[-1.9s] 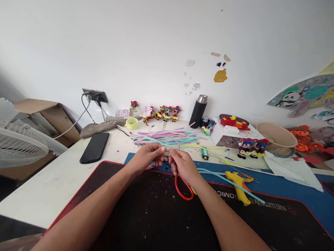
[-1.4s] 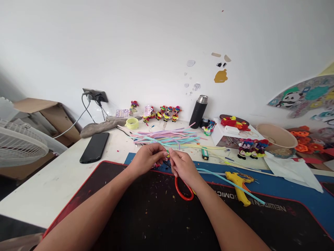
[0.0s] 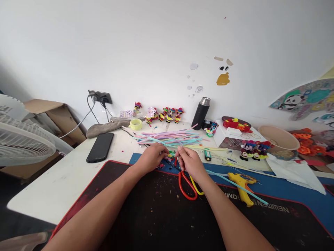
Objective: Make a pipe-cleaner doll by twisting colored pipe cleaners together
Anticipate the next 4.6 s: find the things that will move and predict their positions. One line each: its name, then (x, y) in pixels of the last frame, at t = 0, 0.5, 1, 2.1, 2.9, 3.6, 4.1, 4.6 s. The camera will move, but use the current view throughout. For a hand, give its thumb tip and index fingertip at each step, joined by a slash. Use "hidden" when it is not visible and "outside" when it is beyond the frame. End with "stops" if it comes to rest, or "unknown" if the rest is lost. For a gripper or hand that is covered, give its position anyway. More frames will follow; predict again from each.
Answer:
small pink pipe-cleaner piece: (177, 150) (176, 151) (176, 151) (174, 153) (172, 150) (171, 154) (171, 155) (167, 147)
left hand: (167, 153)/(168, 156) (167, 153)/(169, 156) (166, 158)/(169, 159) (166, 155)/(165, 153) (173, 151)/(169, 159) (174, 152)/(173, 151) (176, 154)/(174, 150) (170, 146)/(170, 144)
right hand: (177, 145)/(176, 157) (175, 147)/(174, 159) (176, 147)/(175, 158) (174, 151)/(173, 160) (175, 148)/(174, 151) (173, 150)/(172, 154) stops

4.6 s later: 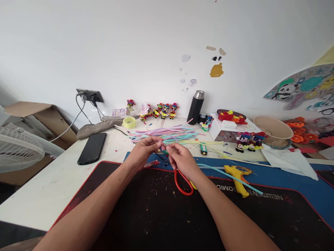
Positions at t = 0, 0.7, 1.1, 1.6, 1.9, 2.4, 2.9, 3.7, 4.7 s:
small pink pipe-cleaner piece: (161, 144) (164, 146) (163, 146) (164, 145) (163, 145) (159, 142) (157, 141) (155, 141) (159, 145)
long light-blue pipe cleaner: (231, 176) (231, 176) (231, 176) (231, 176) (231, 176) (231, 176) (206, 169) (194, 150) hidden
left hand: (163, 143)/(163, 141) (165, 145)/(166, 141) (165, 145)/(164, 145) (165, 146)/(165, 145) (164, 145)/(164, 146) (160, 141)/(160, 141) (158, 141)/(159, 142) (156, 141)/(158, 143) (159, 145)/(161, 147)
right hand: (166, 146)/(166, 151) (164, 148)/(166, 155) (165, 147)/(166, 155) (163, 147)/(166, 154) (163, 148)/(165, 154) (171, 147)/(170, 153) (209, 171)/(212, 169) (209, 143)/(210, 144) (234, 168)/(244, 174)

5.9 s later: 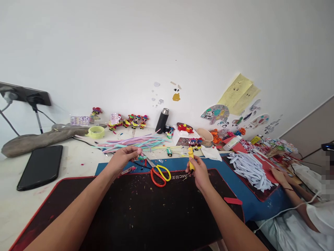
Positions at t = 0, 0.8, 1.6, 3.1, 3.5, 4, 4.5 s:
yellow hot glue gun: (191, 157) (157, 142) (164, 146) stops
small pink pipe-cleaner piece: (140, 151) (131, 145) (135, 146) stops
left hand: (144, 151)/(142, 153) (136, 143)/(134, 146) (138, 146)/(136, 147) stops
right hand: (189, 156)/(191, 158) (158, 142)/(153, 147) (158, 146)/(153, 157) (156, 147)/(154, 159) (157, 146)/(154, 159) (156, 147)/(154, 160) (155, 147)/(152, 159)

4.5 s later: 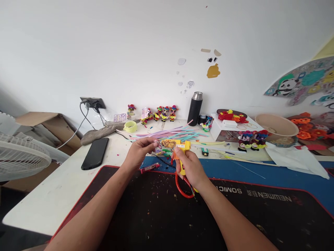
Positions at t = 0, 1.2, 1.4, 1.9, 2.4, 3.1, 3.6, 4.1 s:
right hand: (176, 145)/(173, 159) (177, 145)/(176, 159) (176, 145)/(176, 159) (176, 145)/(177, 160) (175, 146)/(177, 162) (176, 145)/(174, 159) (178, 144)/(179, 164) (176, 146)/(177, 164)

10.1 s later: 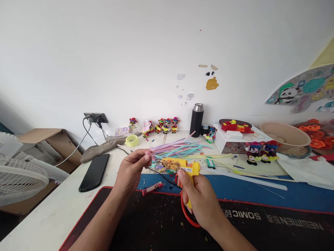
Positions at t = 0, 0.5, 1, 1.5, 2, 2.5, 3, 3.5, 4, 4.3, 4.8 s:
yellow hot glue gun: (186, 169) (186, 171) (189, 170) (189, 172) (200, 178) (217, 195) (216, 207) (207, 224) stops
small pink pipe-cleaner piece: (149, 154) (149, 155) (151, 157) (154, 157) (152, 154) (155, 157) (154, 157) (153, 158) (152, 159) (153, 161) (156, 160)
left hand: (150, 155)/(150, 153) (151, 156)/(150, 153) (152, 158)/(152, 156) (153, 157)/(152, 155) (153, 155)/(153, 154) (156, 159)/(157, 158) (156, 158)/(158, 159) (155, 158)/(157, 159) (155, 159)/(157, 159) (155, 161)/(158, 160) (158, 162)/(159, 161)
right hand: (179, 169)/(179, 191) (179, 170)/(178, 191) (181, 169)/(179, 191) (180, 169)/(176, 184) (203, 165)/(197, 179) (218, 175)/(213, 189) (222, 189)/(236, 216) (198, 181)/(201, 178) (196, 154)/(200, 154) (184, 161)/(186, 165) (179, 159)/(183, 159)

